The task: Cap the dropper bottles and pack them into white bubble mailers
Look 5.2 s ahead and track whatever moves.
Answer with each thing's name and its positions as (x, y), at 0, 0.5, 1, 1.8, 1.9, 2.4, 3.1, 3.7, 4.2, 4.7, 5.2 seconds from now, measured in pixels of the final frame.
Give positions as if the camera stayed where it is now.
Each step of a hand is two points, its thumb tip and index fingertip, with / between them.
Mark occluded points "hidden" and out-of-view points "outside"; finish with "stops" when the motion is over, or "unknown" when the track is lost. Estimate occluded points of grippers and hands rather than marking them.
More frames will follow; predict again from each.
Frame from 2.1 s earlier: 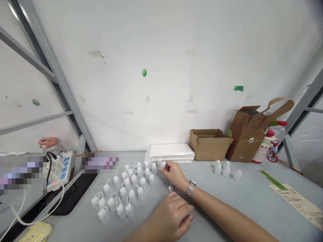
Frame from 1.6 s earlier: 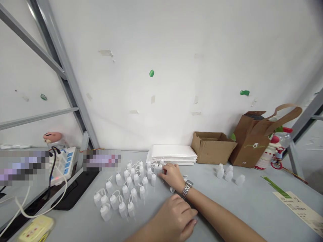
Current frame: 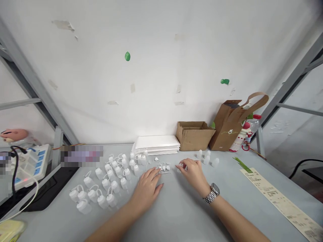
translucent dropper bottle: (182, 166) (177, 170) (174, 172) (168, 177) (166, 179) stops
white cap tether with ring: hidden (161, 172) (159, 172) (160, 175) (160, 176) (158, 183) (161, 176) (159, 170) (162, 172) (157, 173) (158, 171)
left hand: (160, 183)/(163, 175) (157, 178)/(161, 175) (157, 172)/(157, 170) (157, 169)/(160, 173) (157, 170)/(161, 172) (161, 173)/(162, 174) (163, 174)/(166, 175) (160, 173)/(166, 172) (162, 177)/(169, 173) (161, 177)/(168, 174) (162, 176)/(166, 177)
right hand: (178, 164)/(180, 168) (172, 171)/(177, 178) (171, 174)/(172, 178) (167, 180)/(167, 182) (165, 183)/(166, 187) (163, 188)/(164, 191) (162, 188)/(164, 191) (162, 186)/(163, 187) (166, 186)/(168, 190) (163, 189)/(166, 190) (165, 189)/(166, 191)

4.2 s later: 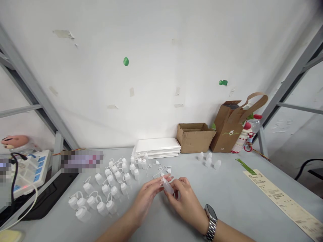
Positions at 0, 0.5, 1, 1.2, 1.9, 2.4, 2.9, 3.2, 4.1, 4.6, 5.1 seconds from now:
translucent dropper bottle: (168, 188) (166, 188) (167, 185) (168, 187) (165, 185) (167, 190) (166, 191) (165, 189) (166, 188) (165, 188) (157, 183)
white cap tether with ring: (163, 176) (158, 177) (159, 175) (160, 179) (155, 172) (163, 182) (162, 182) (161, 180) (162, 176) (158, 174) (151, 167)
left hand: (163, 182)/(169, 177) (162, 181)/(169, 178) (163, 180)/(167, 182) (163, 180)/(166, 181) (165, 183)/(166, 179) (164, 185)/(170, 179) (163, 188)/(171, 180) (162, 187)/(170, 178) (162, 184)/(171, 177) (165, 182)/(165, 169) (156, 173)/(157, 168)
right hand: (168, 191)/(170, 194) (164, 194)/(167, 195) (166, 194)/(167, 196) (169, 197)/(168, 199) (163, 191)/(162, 193) (165, 193)/(172, 194) (165, 194)/(171, 197) (161, 195)/(171, 195) (160, 198)/(169, 197) (162, 196)/(166, 197) (172, 172)/(169, 167)

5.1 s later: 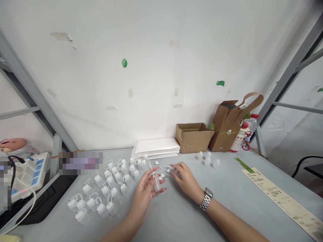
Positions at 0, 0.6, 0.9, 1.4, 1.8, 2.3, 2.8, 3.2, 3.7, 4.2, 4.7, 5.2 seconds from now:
translucent dropper bottle: (156, 183) (162, 183) (163, 186) (167, 187) (167, 188) (167, 189) (166, 189) (165, 188) (165, 189) (165, 191) (163, 186) hidden
white cap tether with ring: (151, 167) (157, 185) (161, 193) (164, 196) (164, 197) (165, 200) (164, 199) (162, 198) (163, 198) (166, 190) (169, 182) hidden
white nozzle cap: (168, 171) (172, 169) (174, 169) (171, 176) (170, 179) (171, 183) (171, 184) (169, 183) (170, 183) (170, 180) (171, 177) hidden
left hand: (156, 173)/(157, 168) (166, 184)/(166, 177) (169, 188)/(172, 181) (171, 189)/(174, 190) (171, 191)/(175, 192) (167, 193)/(175, 195) (162, 196)/(176, 193) (160, 195)/(173, 191) (162, 195)/(176, 192) (157, 201)/(175, 192) (168, 187)/(170, 181) (165, 199)/(169, 198)
right hand: (171, 172)/(169, 167) (172, 170)/(172, 170) (173, 170)/(171, 167) (170, 178)/(168, 177) (169, 181)/(168, 179) (169, 185)/(173, 184) (170, 184)/(168, 187) (171, 184)/(166, 182) (171, 183)/(168, 185) (167, 181)/(174, 191) (174, 180)/(169, 176) (166, 195)/(159, 191)

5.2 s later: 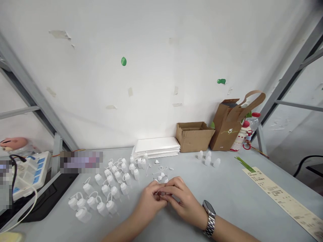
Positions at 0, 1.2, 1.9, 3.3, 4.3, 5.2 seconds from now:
white cap tether with ring: hidden (170, 176) (174, 182) stops
left hand: (165, 198)/(169, 197) (168, 188)/(163, 169) (168, 192)/(171, 181) stops
right hand: (166, 194)/(159, 191) (175, 178)/(173, 180) (174, 174)/(172, 177) (172, 174)/(171, 178) (174, 173)/(173, 180) (174, 173)/(174, 181)

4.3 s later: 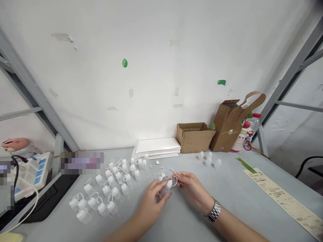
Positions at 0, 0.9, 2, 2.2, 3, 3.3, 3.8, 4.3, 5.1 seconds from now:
translucent dropper bottle: (166, 189) (166, 189) (166, 190) (167, 190) (164, 187) (166, 188) (155, 157) (154, 159) (161, 161)
white cap tether with ring: (175, 182) (175, 181) (175, 183) (176, 183) (173, 181) (174, 183) (159, 154) (157, 155) hidden
white nozzle cap: (170, 183) (169, 183) (170, 184) (170, 184) (168, 181) (170, 183) (157, 153) (156, 155) hidden
left hand: (169, 193)/(172, 181) (169, 193)/(172, 181) (169, 194)/(172, 182) (169, 194)/(172, 182) (167, 191)/(170, 179) (169, 193)/(172, 181) (166, 192)/(172, 186) (163, 192)/(171, 185) (162, 184)/(158, 174)
right hand: (174, 174)/(174, 180) (175, 173)/(175, 181) (173, 174)/(175, 182) (173, 174)/(174, 181) (175, 172)/(172, 178) (172, 175)/(173, 180) (159, 149)/(159, 153) (158, 153)/(156, 153) (162, 161)/(161, 159)

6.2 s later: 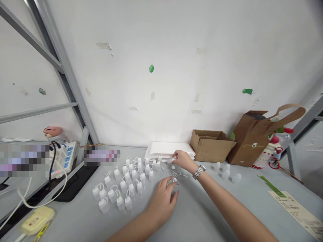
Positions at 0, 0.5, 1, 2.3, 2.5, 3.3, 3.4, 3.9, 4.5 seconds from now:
white cap tether with ring: (175, 157) (171, 155) (169, 154) (166, 158) stops
white nozzle cap: (174, 159) (169, 155) (169, 156) (167, 159) stops
translucent dropper bottle: (217, 167) (217, 167) (217, 167) (217, 168) (214, 174) (199, 180) (198, 179) (198, 175) (191, 176)
left hand: (176, 192)/(179, 184) (174, 192)/(178, 185) (174, 191)/(178, 185) (171, 186)/(172, 174) (171, 186)/(170, 173) (172, 188)/(174, 178) (172, 187)/(174, 178) (173, 188)/(176, 179) (173, 188)/(176, 180)
right hand: (174, 162)/(172, 159) (170, 156)/(170, 155) (168, 156)/(167, 154) (217, 164)/(216, 166) (213, 164)/(210, 168) (207, 182)/(199, 179) (206, 181)/(199, 179) (194, 176)/(194, 176) (187, 177)/(186, 177)

